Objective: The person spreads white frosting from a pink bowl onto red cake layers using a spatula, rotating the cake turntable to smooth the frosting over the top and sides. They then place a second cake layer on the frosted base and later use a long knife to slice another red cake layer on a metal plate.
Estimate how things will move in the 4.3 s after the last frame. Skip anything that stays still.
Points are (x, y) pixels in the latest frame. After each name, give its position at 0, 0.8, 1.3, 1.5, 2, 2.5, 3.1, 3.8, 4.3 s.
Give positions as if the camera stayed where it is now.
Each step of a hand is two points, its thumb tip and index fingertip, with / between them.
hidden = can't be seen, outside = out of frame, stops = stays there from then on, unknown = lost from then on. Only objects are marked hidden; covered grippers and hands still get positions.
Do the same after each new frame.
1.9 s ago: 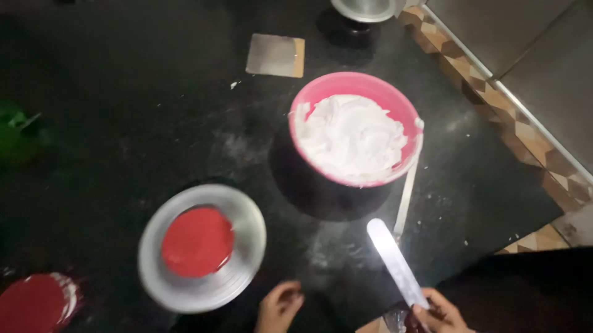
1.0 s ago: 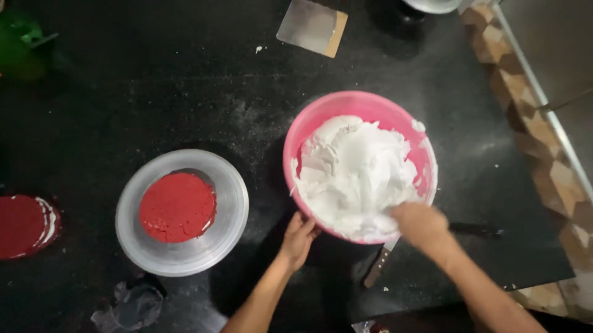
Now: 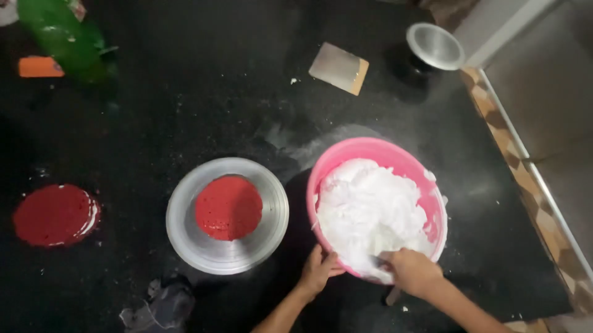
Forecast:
long metal icing spatula with black handle: (394, 265) (418, 230) (435, 271) (389, 265) (353, 288) (358, 305) (386, 324) (356, 325) (250, 252)
round metal cake turntable with cake: (227, 216) (227, 216) (227, 216) (227, 216) (227, 216) (227, 216) (229, 224) (215, 219) (202, 235)
pink bowl of white frosting: (376, 210) (376, 198) (378, 205) (368, 195) (362, 194) (372, 218) stops
left hand: (337, 252)/(331, 236) (332, 243)/(333, 237) (337, 251)/(337, 243) (336, 247)/(338, 242) (333, 251)/(333, 244) (320, 275)/(321, 264) (213, 274)/(211, 262) (202, 273)/(200, 260) (197, 292)/(195, 280)
right hand: (400, 245)/(397, 231) (395, 247)/(391, 245) (422, 264)/(420, 258) (383, 268)/(382, 270) (353, 308)/(355, 282) (360, 320)/(357, 317) outside/(395, 313) (354, 330)/(357, 309) (262, 265)/(247, 247)

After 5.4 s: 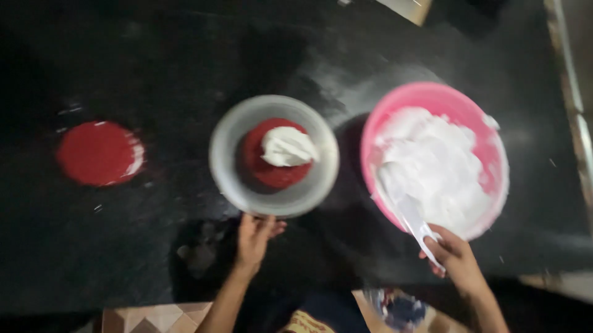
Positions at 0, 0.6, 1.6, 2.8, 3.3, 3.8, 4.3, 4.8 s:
long metal icing spatula with black handle: (422, 231) (352, 181) (340, 186) (332, 218) (483, 234) (436, 244) (343, 197) (343, 183)
round metal cake turntable with cake: (274, 156) (281, 164) (283, 167) (289, 163) (292, 162) (282, 156) (294, 162) (290, 153)
left hand: (269, 217)/(265, 208) (271, 227)/(270, 221) (265, 223)/(259, 219) (278, 227)/(272, 220) (264, 215)/(267, 212) (260, 214)/(262, 208) (272, 222)/(268, 219) (273, 222)/(267, 212)
right hand: (424, 242)/(419, 233) (358, 213)/(350, 191) (350, 206)/(343, 183) (355, 239)/(348, 219) (494, 248)/(492, 235) (443, 252)/(436, 238) (352, 229)/(351, 203) (349, 208)/(341, 187)

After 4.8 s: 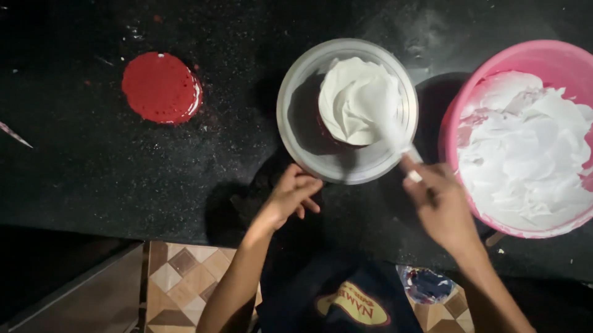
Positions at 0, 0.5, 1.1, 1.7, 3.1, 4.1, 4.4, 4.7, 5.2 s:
long metal icing spatula with black handle: (408, 155) (391, 161) (416, 156) (352, 195) (406, 128) (406, 131) (406, 128) (554, 217) (496, 231)
round metal cake turntable with cake: (347, 111) (339, 106) (343, 111) (334, 110) (377, 95) (377, 95) (377, 95) (377, 95) (377, 109)
left hand: (317, 183)/(310, 171) (319, 186)/(311, 169) (311, 177)/(298, 165) (315, 189)/(312, 182) (405, 197)/(406, 172) (399, 194)/(403, 171) (400, 197)/(406, 174) (367, 211)/(368, 193) (326, 162)/(328, 160)
right hand: (409, 184)/(404, 160) (398, 191)/(392, 167) (423, 183)/(420, 159) (371, 226)/(362, 205) (441, 168)/(423, 136) (435, 167)/(420, 135) (440, 171)/(430, 142) (542, 249)/(561, 225) (505, 231)/(489, 231)

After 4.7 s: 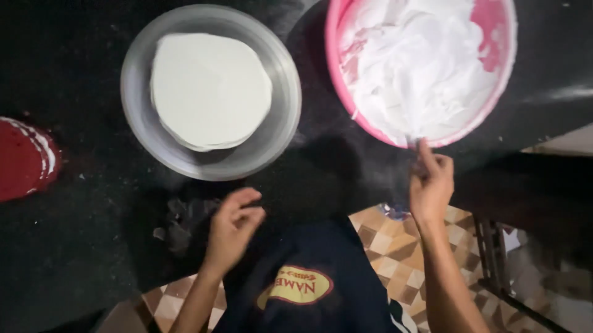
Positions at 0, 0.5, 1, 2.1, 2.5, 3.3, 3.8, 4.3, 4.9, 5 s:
long metal icing spatula with black handle: (415, 137) (385, 167) (466, 160) (406, 121) (212, 93) (227, 102) (240, 125) (453, 126) (411, 127) (390, 115)
round metal cake turntable with cake: (211, 93) (200, 110) (190, 110) (253, 83) (238, 56) (257, 63) (220, 60) (188, 69) (231, 69) (246, 71)
left hand: (258, 213)/(253, 193) (204, 180)/(209, 176) (201, 185)/(204, 181) (192, 133)/(185, 120) (228, 141)/(219, 128) (260, 159)/(257, 148) (202, 145)/(199, 131) (195, 150)/(193, 140) (209, 144)/(204, 131) (224, 141)/(217, 132)
right hand: (418, 168)/(422, 141) (391, 164)/(382, 169) (494, 171)/(478, 154) (451, 146)/(450, 143) (310, 120)/(230, 89) (303, 138)/(280, 111) (280, 136)/(250, 118) (468, 129)/(467, 114) (431, 143)/(426, 128) (417, 133)/(416, 132)

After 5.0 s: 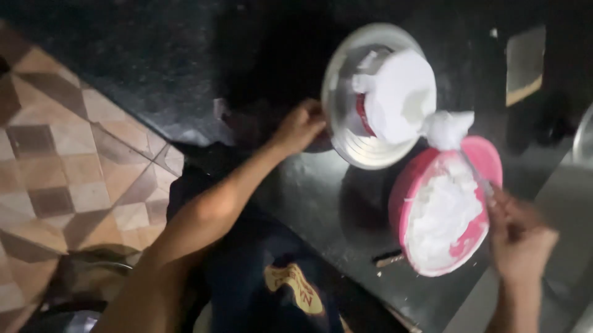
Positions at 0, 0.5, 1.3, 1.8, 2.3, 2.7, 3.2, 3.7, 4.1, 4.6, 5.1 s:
long metal icing spatula with black handle: (482, 183) (415, 79) (420, 89) (420, 90) (480, 229) (454, 231) (479, 166) (414, 180) (403, 167) (486, 216) (453, 211)
round metal cake turntable with cake: (375, 96) (383, 81) (390, 84) (394, 75) (376, 71) (361, 85) (377, 132) (379, 132) (379, 134) (371, 98) (379, 83)
left hand: (327, 120)/(326, 110) (346, 110)/(342, 107) (359, 135)/(356, 128) (342, 107)/(340, 90) (328, 127)/(325, 101) (313, 145)/(308, 122) (338, 172)/(337, 151) (341, 162)/(336, 152) (344, 150)/(343, 130) (317, 139)/(314, 125) (322, 134)/(319, 119)
right hand: (493, 204)/(492, 204) (454, 123)/(431, 87) (466, 131)/(442, 87) (452, 112)/(463, 107) (487, 239)/(488, 229) (460, 231)/(453, 221) (521, 220)/(505, 187) (454, 204)/(427, 187) (428, 193)/(414, 166) (496, 236)/(495, 221) (455, 212)/(454, 201)

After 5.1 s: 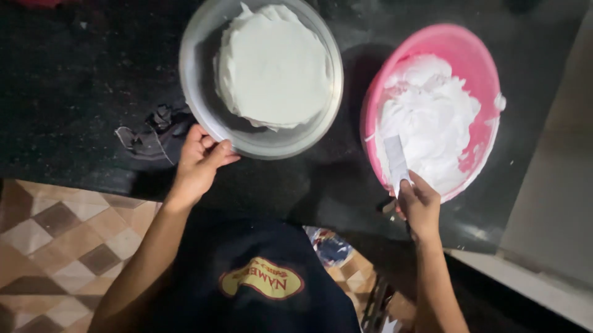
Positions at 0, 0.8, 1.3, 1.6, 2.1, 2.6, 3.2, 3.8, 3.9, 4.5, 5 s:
long metal icing spatula with black handle: (401, 181) (297, 146) (288, 160) (297, 129) (279, 145) (289, 133) (297, 158) (290, 167) (285, 172) (424, 211) (407, 251)
round metal cake turntable with cake: (261, 74) (284, 116) (286, 122) (293, 118) (278, 119) (277, 127) (275, 116) (271, 111) (271, 110) (288, 120) (281, 112)
left hand: (226, 142)/(220, 127) (258, 142)/(254, 133) (257, 142)/(256, 125) (273, 164)/(265, 149) (258, 143)/(253, 125) (262, 173)/(260, 161) (263, 165)/(264, 147) (226, 98)/(227, 92) (218, 80)/(209, 72) (271, 184)/(266, 158) (269, 174)/(269, 167)
right hand: (402, 182)/(401, 170) (339, 166)/(308, 146) (317, 172)/(301, 156) (334, 151)/(309, 126) (323, 172)/(289, 145) (333, 160)/(306, 136) (346, 185)/(311, 159) (340, 206)/(301, 167) (340, 208)/(298, 172) (435, 238)/(434, 230) (390, 282)/(397, 270)

